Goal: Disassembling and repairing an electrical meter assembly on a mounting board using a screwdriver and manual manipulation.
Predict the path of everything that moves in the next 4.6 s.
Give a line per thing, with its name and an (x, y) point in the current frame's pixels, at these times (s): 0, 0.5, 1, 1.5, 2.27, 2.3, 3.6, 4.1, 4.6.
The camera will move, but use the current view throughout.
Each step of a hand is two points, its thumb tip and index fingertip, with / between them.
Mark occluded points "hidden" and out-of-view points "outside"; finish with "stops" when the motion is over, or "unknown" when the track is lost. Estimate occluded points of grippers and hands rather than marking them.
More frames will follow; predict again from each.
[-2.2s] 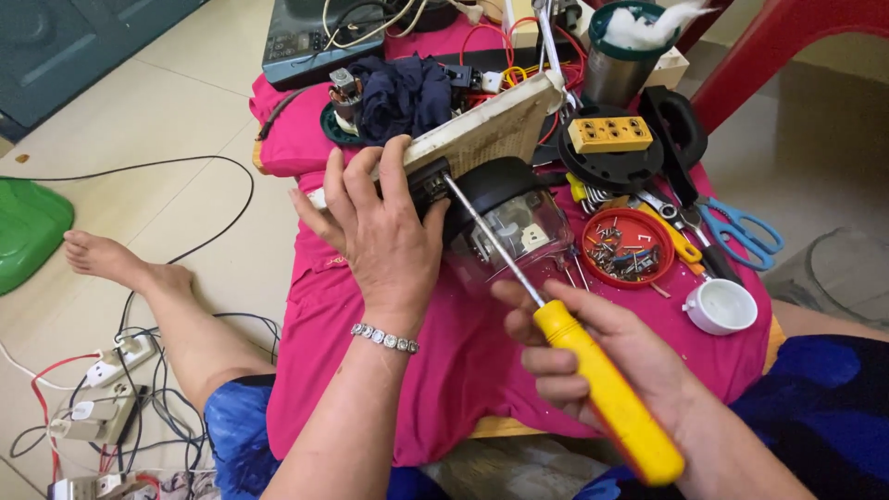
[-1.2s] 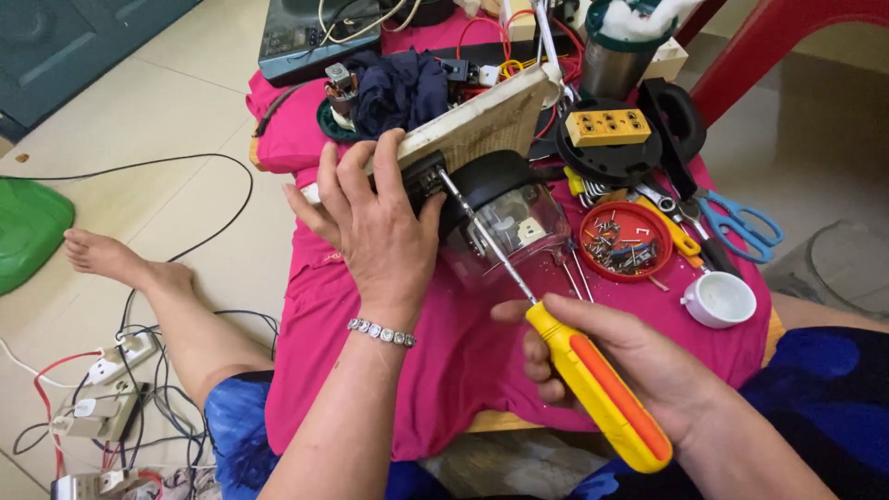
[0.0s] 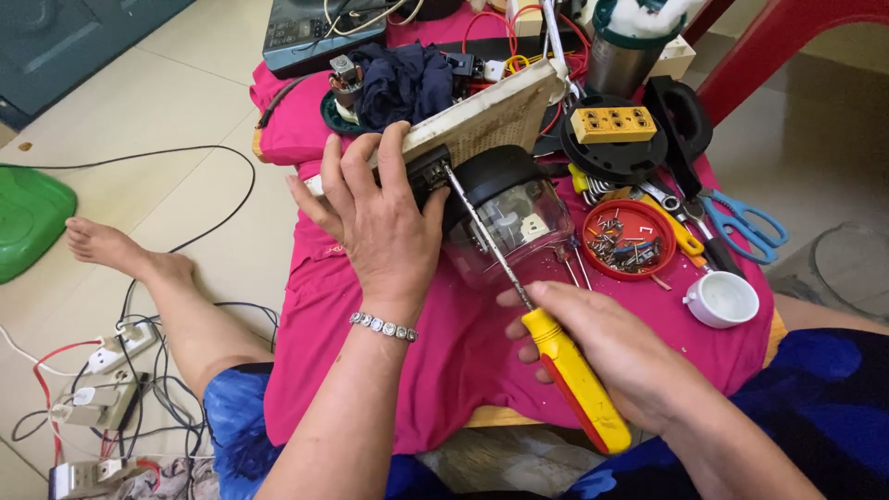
yellow and red screwdriver: (543, 329) (548, 327) (543, 328) (544, 323) (557, 318) (557, 318) (586, 321) (529, 273) (537, 282)
black socket block: (424, 175) (424, 177) (425, 176) (429, 173) (409, 184) (410, 184) (410, 204) stops
small metal screw: hidden hidden hidden hidden hidden hidden hidden (476, 191) (488, 222)
left hand: (438, 195)/(397, 124) (435, 198)/(399, 127) (440, 197)/(397, 122) (438, 192)/(428, 139) (447, 195)/(443, 199) (447, 194)/(442, 195) (451, 175)/(463, 180) (466, 187)/(468, 182) (489, 231)/(485, 211)
right hand: (540, 287)/(504, 306) (528, 277)/(491, 305) (514, 298)/(510, 301) (518, 281)/(490, 286) (529, 287)/(522, 267) (529, 285)/(522, 266) (555, 285)/(551, 278) (486, 198)/(485, 201) (495, 214)/(501, 215)

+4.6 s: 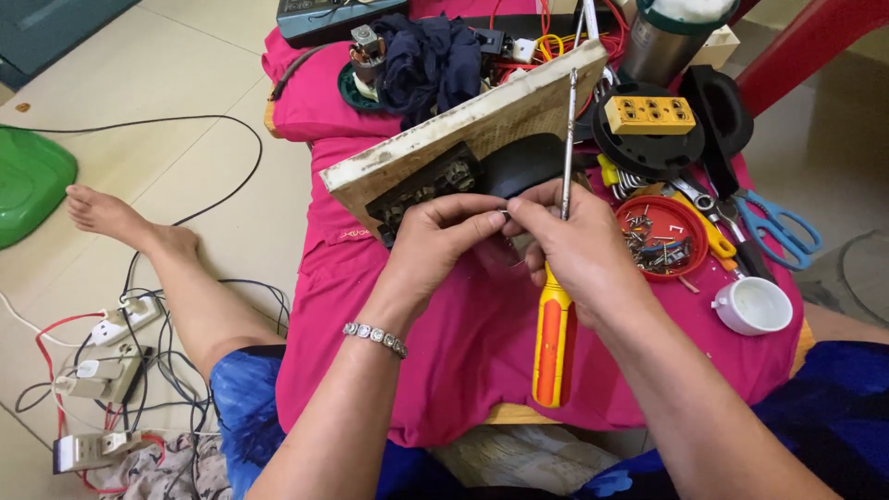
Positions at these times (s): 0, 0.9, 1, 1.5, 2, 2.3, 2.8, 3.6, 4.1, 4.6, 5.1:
yellow and red screwdriver: (556, 278) (694, 266) (696, 269) (682, 296) (697, 324) (713, 303) (703, 303) (651, 181) (680, 231) (639, 310) (607, 300)
mounting board with electric meter: (500, 150) (500, 150) (500, 150) (500, 150) (500, 150) (500, 150) (500, 150) (500, 150) (500, 150) (500, 150) (484, 168)
black socket block: (422, 187) (406, 217) (416, 223) (528, 253) (600, 237) (638, 205) (635, 180) (632, 98) (644, 96) stops
left hand: (506, 222)/(502, 201) (435, 196)/(482, 218) (451, 215)/(485, 226) (549, 281)/(548, 271) (580, 218)/(602, 134) (586, 182)/(600, 188) (602, 199)/(602, 178) (594, 218)/(594, 182) (598, 233)/(598, 194) (419, 241)/(411, 226) (375, 224)/(354, 203)
right hand: (514, 205)/(520, 205) (688, 207)/(683, 210) (681, 207)/(677, 212) (641, 203)/(611, 230) (631, 272)/(610, 256) (652, 247)/(646, 214) (650, 247)/(633, 241) (640, 126)/(630, 130) (659, 172)/(642, 181) (601, 237)/(590, 244) (610, 199)/(567, 219)

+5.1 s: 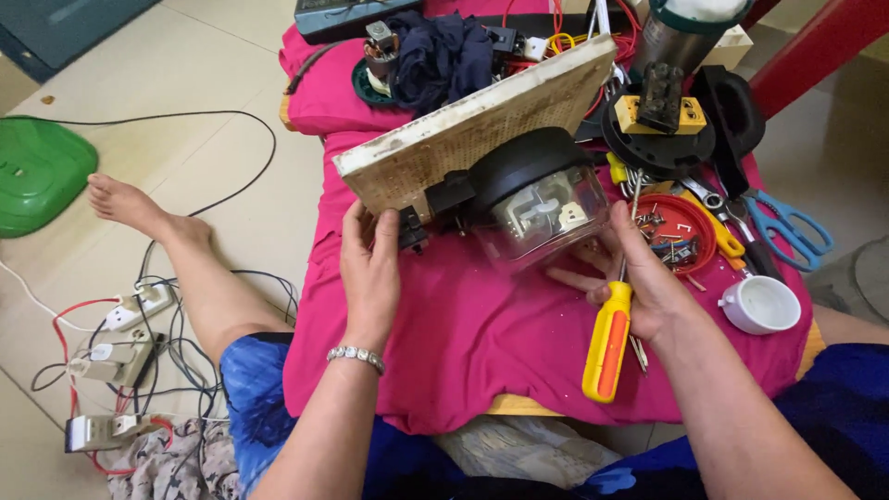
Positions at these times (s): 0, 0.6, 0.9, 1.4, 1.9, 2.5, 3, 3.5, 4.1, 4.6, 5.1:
yellow and red screwdriver: (618, 294) (610, 301) (616, 313) (644, 292) (632, 278) (619, 296) (631, 305) (640, 325) (578, 392) (528, 387) (542, 395)
mounting board with electric meter: (503, 154) (498, 153) (488, 161) (501, 175) (488, 156) (510, 151) (515, 156) (517, 165) stops
left hand: (393, 211)/(372, 191) (376, 194)/(387, 203) (352, 186)/(370, 208) (370, 190)/(391, 202) (369, 183)/(390, 187) (382, 173)/(382, 160) (384, 200)/(394, 182) (377, 221)/(393, 197) (374, 253)/(392, 250) (437, 236)/(444, 242) (443, 242)/(456, 249)
right hand: (624, 193)/(580, 215) (627, 195)/(576, 215) (613, 219)/(593, 221) (627, 195)/(614, 193) (611, 182)/(616, 178) (632, 209)/(617, 206) (631, 214)/(617, 218) (621, 242)/(622, 243) (526, 298)/(505, 340) (482, 311)/(470, 327) (489, 379)/(484, 345)

